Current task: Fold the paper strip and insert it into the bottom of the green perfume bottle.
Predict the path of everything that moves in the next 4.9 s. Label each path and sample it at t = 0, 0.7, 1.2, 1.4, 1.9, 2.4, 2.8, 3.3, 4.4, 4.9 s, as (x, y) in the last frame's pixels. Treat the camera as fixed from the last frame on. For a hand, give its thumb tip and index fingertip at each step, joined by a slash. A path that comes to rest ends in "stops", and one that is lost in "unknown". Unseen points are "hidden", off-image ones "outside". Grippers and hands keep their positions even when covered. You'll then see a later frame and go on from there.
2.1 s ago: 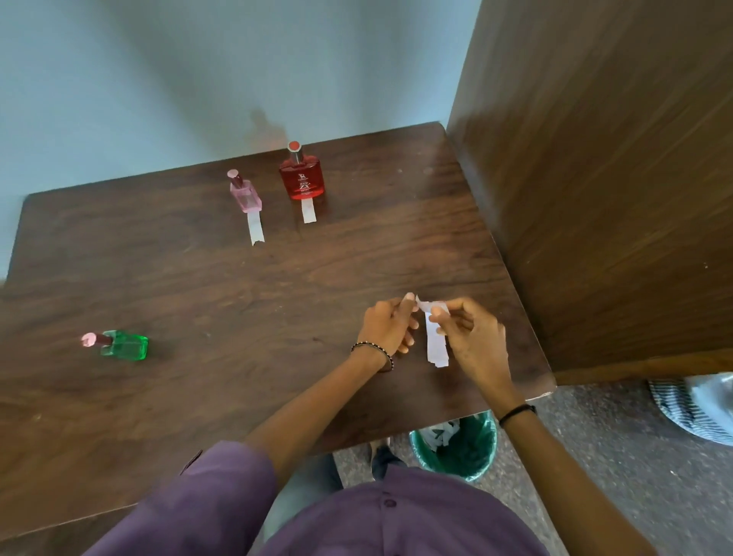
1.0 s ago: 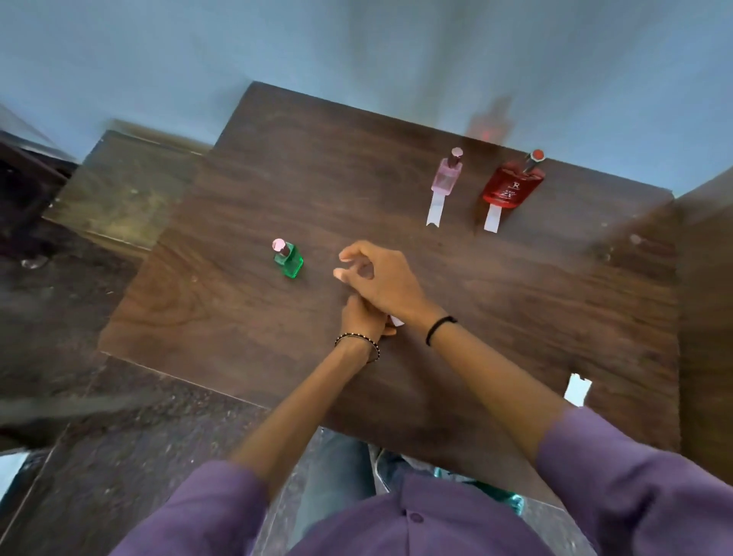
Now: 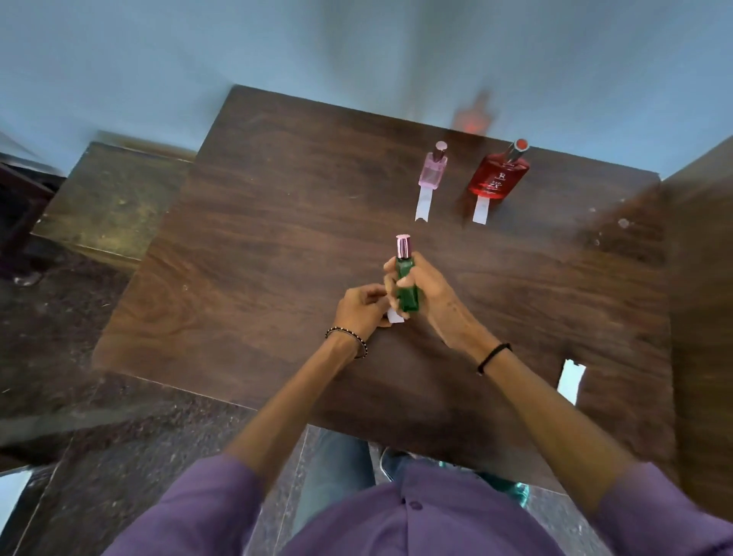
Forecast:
green perfume bottle: (408, 285) (503, 340) (512, 346) (511, 342) (516, 316) (520, 314) (533, 316) (532, 336) (546, 324) (530, 315)
metallic pink bottle cap: (403, 246) (502, 303) (511, 316) (516, 313) (520, 300) (520, 293) (522, 293) (510, 287) (522, 283) (522, 274)
short folded white paper strip: (395, 315) (472, 309) (495, 310) (510, 287) (506, 274) (504, 269) (502, 300) (490, 296) (512, 299) (515, 294)
left hand: (391, 298)/(395, 295) (477, 301)/(480, 301) (518, 294)/(506, 317) (523, 290)/(515, 313) (526, 275)/(520, 290) (522, 269)/(519, 291) (519, 275)/(512, 295) (508, 269)/(500, 286) (520, 268)/(516, 283) (515, 260)/(517, 278)
right hand: (396, 282)/(386, 274) (509, 313)/(468, 322) (518, 319)/(478, 330) (520, 313)/(491, 335) (502, 308)/(508, 302) (503, 309)/(518, 289) (519, 308)/(512, 295) (521, 323)/(516, 305) (533, 324)/(539, 287) (519, 311)/(529, 284)

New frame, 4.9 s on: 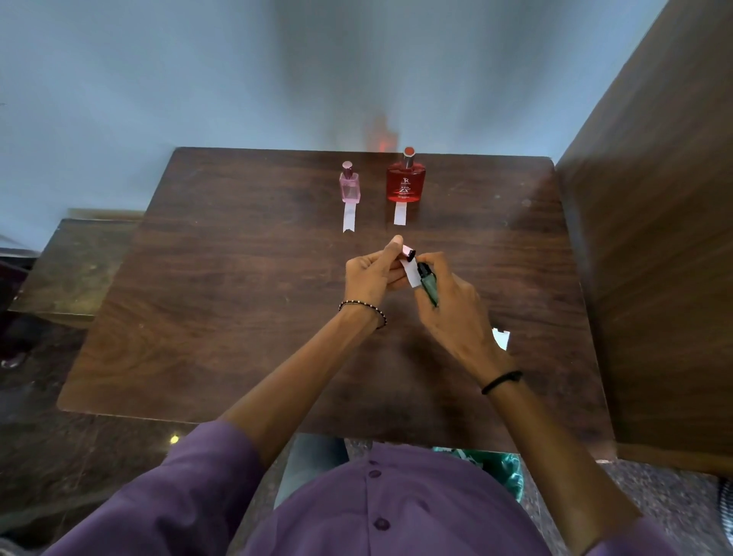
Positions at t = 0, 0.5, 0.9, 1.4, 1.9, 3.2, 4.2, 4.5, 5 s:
green perfume bottle: (431, 288) (438, 286) (437, 285) (448, 280) (448, 281) (475, 277) (461, 285) (464, 281) (466, 278)
metallic pink bottle cap: (408, 252) (417, 249) (421, 246) (422, 245) (432, 242) (445, 241) stops
short folded white paper strip: (411, 272) (421, 269) (422, 265) (429, 264) (433, 260) (452, 259) (443, 259) (438, 259) (444, 257)
left hand: (401, 242)/(412, 258) (412, 240)/(421, 254) (417, 237)/(426, 251) (418, 235)/(425, 250) (430, 233)/(436, 248) (443, 230)/(448, 247) (436, 230)/(441, 246) stops
right hand: (418, 285)/(421, 261) (423, 281)/(428, 259) (427, 284)/(430, 249) (434, 273)/(439, 255) (436, 276)/(437, 244) (454, 270)/(463, 250) (457, 259)/(449, 250) (439, 266)/(441, 258) (443, 267)/(450, 255)

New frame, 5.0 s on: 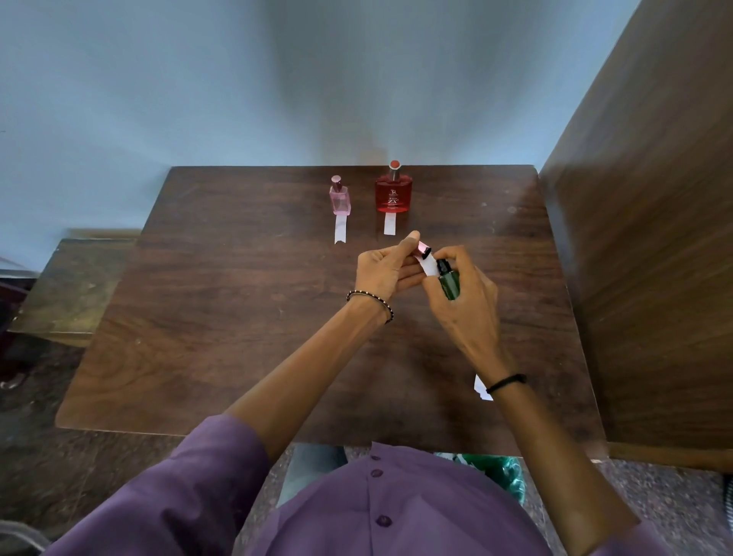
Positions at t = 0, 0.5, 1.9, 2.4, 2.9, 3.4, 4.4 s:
green perfume bottle: (450, 284) (444, 286) (448, 290) (464, 307) (472, 306) (470, 306) (458, 301)
right hand: (427, 274)/(434, 263) (425, 275)/(431, 269) (426, 275)/(434, 270) (454, 275)/(444, 271) (467, 265)/(449, 274) (468, 259)/(443, 267) (452, 258)/(435, 252)

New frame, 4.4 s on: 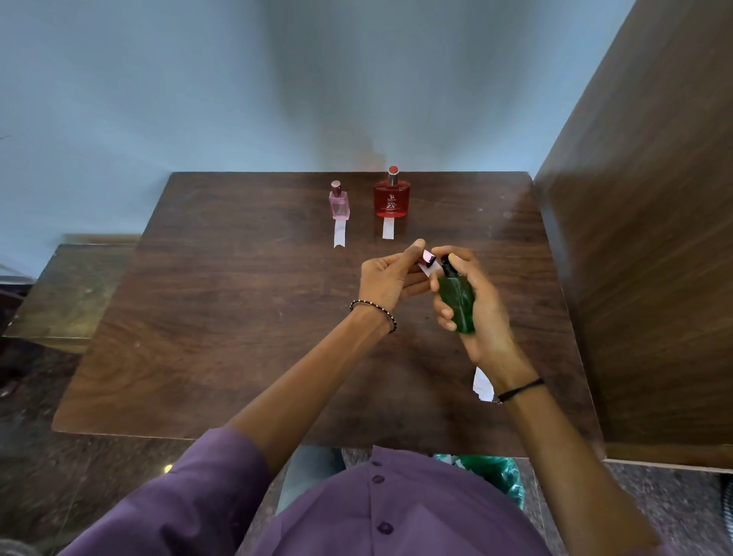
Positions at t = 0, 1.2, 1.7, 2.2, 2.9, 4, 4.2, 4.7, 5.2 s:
green perfume bottle: (457, 300) (448, 295) (444, 279) (452, 279) (469, 297) (448, 297) stops
right hand: (451, 259)/(434, 252) (443, 258)/(438, 259) (419, 264)/(428, 267) (430, 266)/(439, 261) (457, 269)/(449, 252) (439, 260)/(435, 266) (435, 263)/(435, 272) (460, 264)/(424, 285) (442, 264)/(420, 282)

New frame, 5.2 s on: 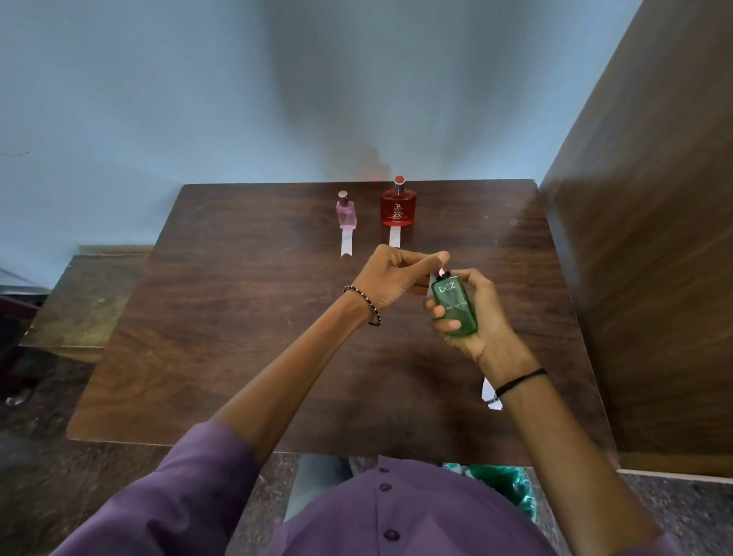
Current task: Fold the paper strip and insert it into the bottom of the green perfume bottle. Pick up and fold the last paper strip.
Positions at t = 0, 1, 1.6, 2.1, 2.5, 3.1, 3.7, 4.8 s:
green perfume bottle: (455, 305) (452, 301) (455, 280) (456, 233) (447, 209) stops
metallic pink bottle cap: (441, 272) (436, 271) (442, 246) (463, 204) (454, 191) stops
short folded white paper strip: (431, 287) (426, 290) (431, 274) (438, 258) (444, 242) stops
long white paper strip: (490, 393) (490, 393) (490, 393) (490, 393) (490, 393) (490, 393) (490, 393) (503, 373)
left hand: (442, 257)/(442, 273) (436, 258)/(439, 275) (423, 264)/(428, 262) (434, 258)/(427, 244) (442, 243)/(427, 233) (443, 235)/(439, 233) (434, 244)/(433, 248) (487, 378)/(500, 366)
right hand: (449, 273)/(427, 290) (460, 251)/(430, 284) (451, 264)/(452, 268) (457, 227)/(462, 220) (449, 214)/(452, 199) (450, 213)/(451, 201) (469, 249)/(471, 235) (499, 383)/(500, 353)

